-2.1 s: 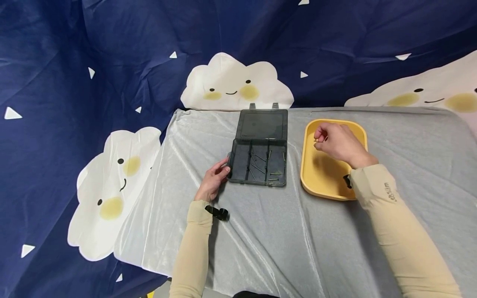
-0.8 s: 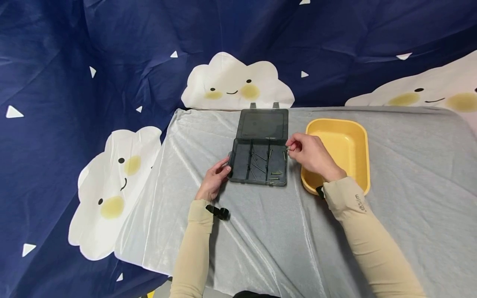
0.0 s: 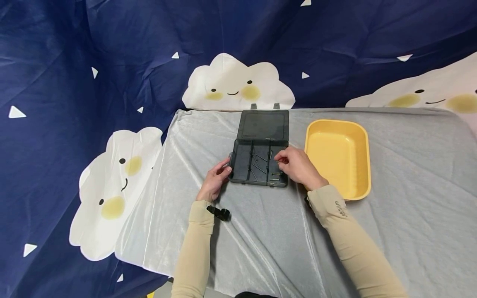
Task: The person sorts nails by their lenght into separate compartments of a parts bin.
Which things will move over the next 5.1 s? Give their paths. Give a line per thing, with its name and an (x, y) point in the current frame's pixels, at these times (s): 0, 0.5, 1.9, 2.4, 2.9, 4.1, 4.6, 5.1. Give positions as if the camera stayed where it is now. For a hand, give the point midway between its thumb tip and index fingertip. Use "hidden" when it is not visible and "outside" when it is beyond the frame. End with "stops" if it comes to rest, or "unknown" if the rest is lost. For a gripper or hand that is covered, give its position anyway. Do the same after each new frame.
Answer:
left hand: (236, 163) (236, 163) (233, 158) (238, 142) (243, 139) (241, 138) stops
right hand: (283, 162) (281, 164) (293, 136) (292, 137) (294, 138) (294, 136) (291, 134) (292, 127)

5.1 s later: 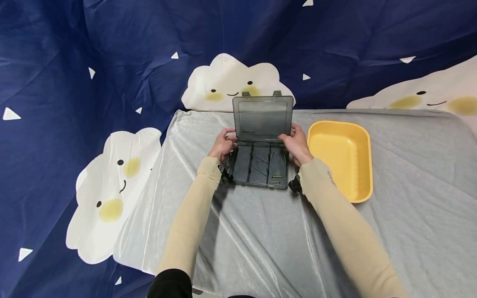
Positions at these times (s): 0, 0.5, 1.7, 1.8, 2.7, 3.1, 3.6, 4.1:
left hand: (240, 137) (245, 129) (238, 130) (238, 134) (241, 165) (241, 172) (242, 175) (247, 180)
right hand: (293, 129) (295, 115) (286, 129) (285, 132) (282, 168) (281, 177) (280, 180) (277, 182)

